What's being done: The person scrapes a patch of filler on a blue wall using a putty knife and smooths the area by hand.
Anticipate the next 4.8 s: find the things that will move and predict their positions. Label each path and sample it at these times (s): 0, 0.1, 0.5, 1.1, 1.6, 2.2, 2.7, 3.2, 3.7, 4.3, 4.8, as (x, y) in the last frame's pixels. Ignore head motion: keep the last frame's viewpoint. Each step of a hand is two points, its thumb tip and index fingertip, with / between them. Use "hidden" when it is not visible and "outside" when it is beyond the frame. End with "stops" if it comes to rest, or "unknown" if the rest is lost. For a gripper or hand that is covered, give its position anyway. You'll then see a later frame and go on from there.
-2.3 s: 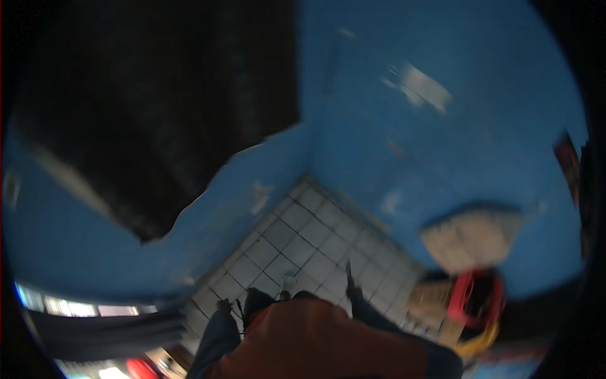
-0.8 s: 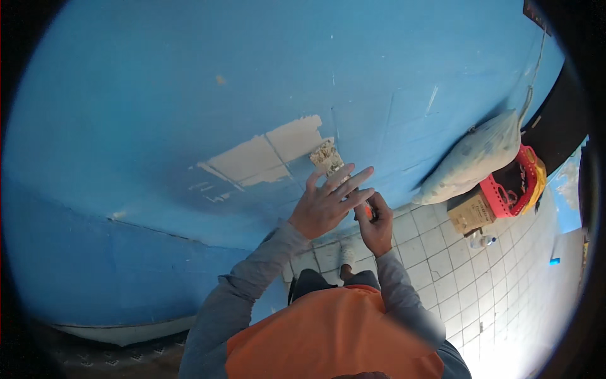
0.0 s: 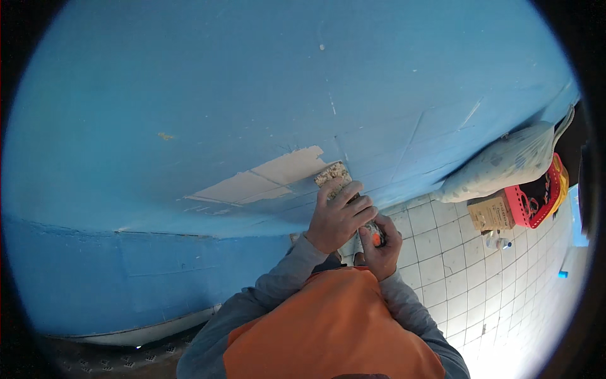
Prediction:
putty knife with orange handle: (338, 180) (337, 179) (336, 178) (331, 173) (336, 180) (330, 176) (332, 181) (331, 177) (325, 179) (327, 175) (325, 181)
right hand: (360, 229)/(369, 218) (360, 231)/(369, 218) (362, 229)/(371, 217) (356, 231)/(369, 219) (355, 234)/(366, 224) (352, 233)/(364, 222) (352, 234)/(363, 224) (351, 231)/(363, 222) (347, 235)/(359, 225) stops

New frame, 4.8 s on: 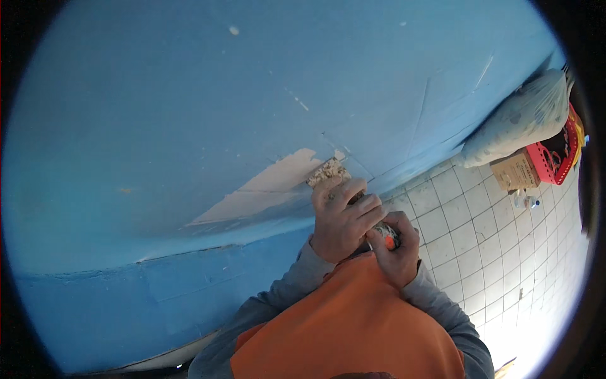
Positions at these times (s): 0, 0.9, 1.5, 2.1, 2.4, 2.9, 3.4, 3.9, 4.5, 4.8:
putty knife with orange handle: (332, 175) (326, 176) (316, 170) (321, 178) (320, 177) (318, 180) (316, 179) (321, 179) (316, 180) (309, 179)
left hand: (378, 218)/(381, 207) (373, 220)/(376, 210) (370, 220)/(371, 211) (369, 224)/(370, 212) (370, 223)/(370, 210) (371, 223)/(371, 211) (368, 224)/(369, 212) (368, 225)/(371, 212) (370, 222)/(373, 212) (365, 224)/(371, 208)
right hand: (365, 233)/(376, 222) (361, 232)/(370, 220) (357, 235)/(366, 222) (359, 237)/(364, 227) (358, 236)/(363, 223) (357, 236)/(363, 225) (355, 238)/(360, 224) (356, 238)/(361, 225) (359, 235)/(366, 222) (357, 238)/(362, 226)

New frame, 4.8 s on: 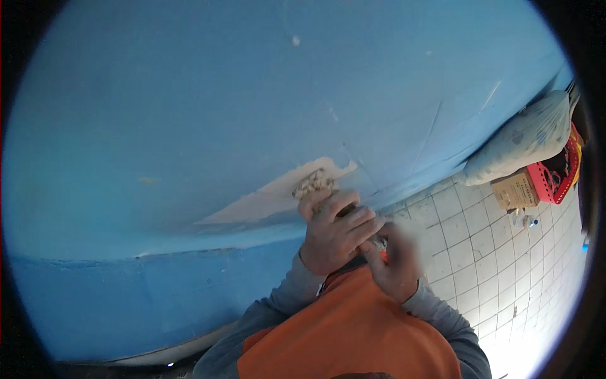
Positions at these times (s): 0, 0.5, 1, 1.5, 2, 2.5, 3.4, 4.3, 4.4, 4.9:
putty knife with orange handle: (319, 188) (324, 180) (321, 184) (335, 185) (351, 184) (337, 184) (342, 183) stops
right hand: (362, 247)/(367, 236) (364, 246)/(367, 236) (364, 244)/(368, 236) (365, 246)/(371, 238) (359, 247)/(378, 233) (351, 248)/(368, 232) (354, 246)/(372, 231) (357, 245)/(375, 231) (357, 246)/(375, 231) (361, 243)/(380, 228)

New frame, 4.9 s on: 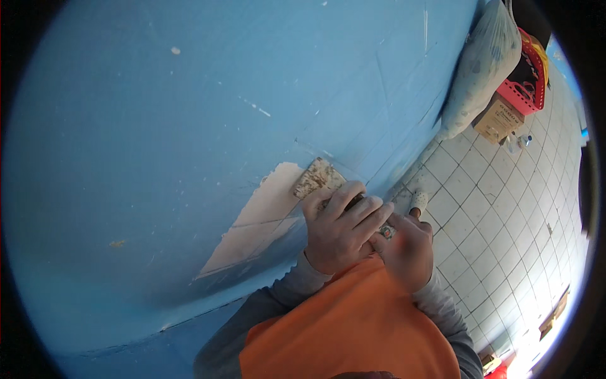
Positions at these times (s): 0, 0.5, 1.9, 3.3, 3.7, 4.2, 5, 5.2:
putty knife with orange handle: (323, 183) (313, 192) (312, 188) (309, 187) (303, 188) (327, 184) (325, 187) (312, 189)
left hand: (380, 225)/(385, 206) (380, 227)/(383, 204) (383, 226)/(383, 201) (389, 229)/(384, 205) (387, 228)/(382, 205) (392, 228)/(389, 206) (396, 233)/(390, 205) (388, 231)/(381, 204)

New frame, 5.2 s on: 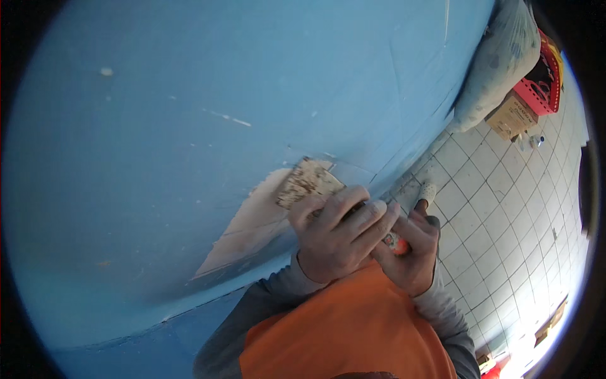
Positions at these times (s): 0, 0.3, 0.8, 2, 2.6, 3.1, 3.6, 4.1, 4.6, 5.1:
putty knife with orange handle: (313, 188) (317, 188) (314, 185) (309, 186) (335, 176) (342, 175) (344, 181) (339, 182) (336, 179) (332, 174)
left hand: (393, 238)/(388, 208) (400, 241)/(392, 209) (384, 231)/(387, 208) (393, 233)/(391, 202) (386, 218)/(389, 204) (394, 218)/(397, 204) (394, 222)/(399, 204) (396, 224)/(401, 207) stops
right hand: (365, 244)/(378, 224) (370, 246)/(383, 223) (365, 242)/(377, 221) (364, 236)/(379, 218) (374, 220)/(383, 205) (390, 232)/(392, 207) (388, 232)/(390, 210) (389, 235)/(392, 215) stops

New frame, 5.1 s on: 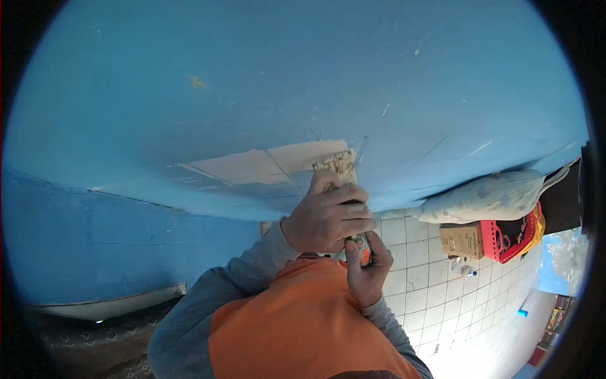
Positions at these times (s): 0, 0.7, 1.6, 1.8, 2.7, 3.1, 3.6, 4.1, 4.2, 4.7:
putty knife with orange handle: (338, 171) (369, 215) (426, 217) (423, 218) (285, 194) (285, 187) (277, 185) (273, 184) (273, 185) (279, 183)
left hand: (356, 234)/(367, 225) (360, 221)/(373, 202) (181, 140)/(137, 155) (166, 150)/(133, 166) (275, 194)/(329, 202) (303, 186)/(304, 209) (300, 190)/(299, 210) (296, 190)/(296, 209) (295, 189)/(295, 209) (299, 190)/(300, 208)
right hand: (344, 242)/(354, 225) (372, 248)/(374, 237) (422, 256)/(425, 245) (418, 255)/(420, 244) (286, 249)/(306, 232) (285, 245)/(311, 237) (277, 244)/(308, 235) stops

